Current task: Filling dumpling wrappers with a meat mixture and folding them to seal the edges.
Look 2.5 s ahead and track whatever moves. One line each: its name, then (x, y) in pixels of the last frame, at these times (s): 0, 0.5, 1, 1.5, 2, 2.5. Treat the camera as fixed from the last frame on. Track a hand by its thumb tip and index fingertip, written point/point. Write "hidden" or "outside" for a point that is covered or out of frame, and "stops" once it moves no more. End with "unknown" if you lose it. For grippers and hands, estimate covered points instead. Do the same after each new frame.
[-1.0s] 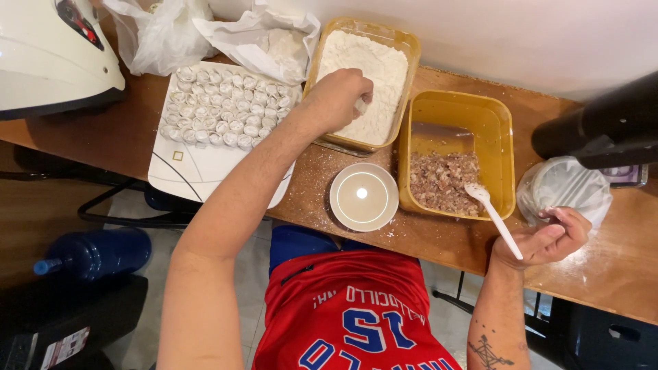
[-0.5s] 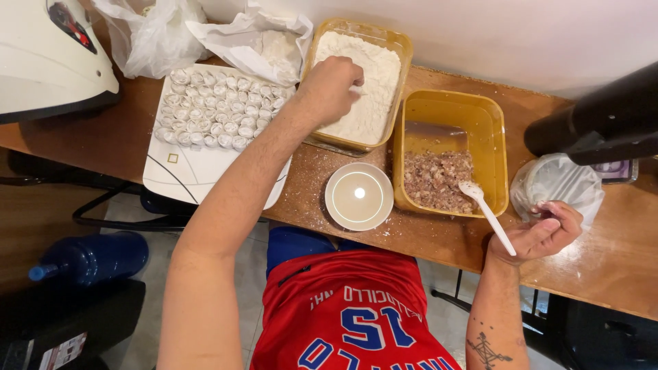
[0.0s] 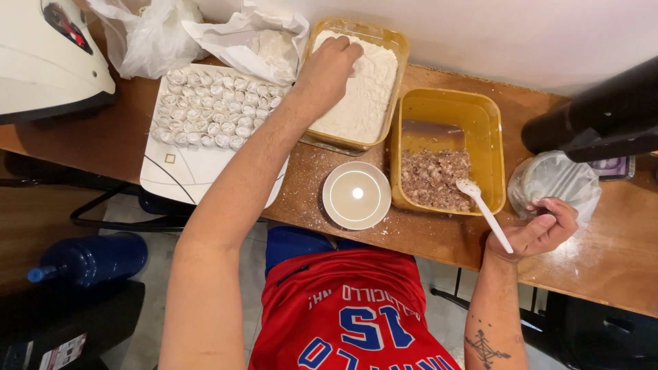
small folded white dumpling: (353, 68) (363, 63) (361, 74) (360, 79) (354, 83) (295, 91)
left hand: (334, 69)/(353, 58) (346, 73)/(360, 64) (362, 84)/(369, 71) (355, 90)/(368, 73) (353, 83)/(359, 78) (286, 84)/(297, 83)

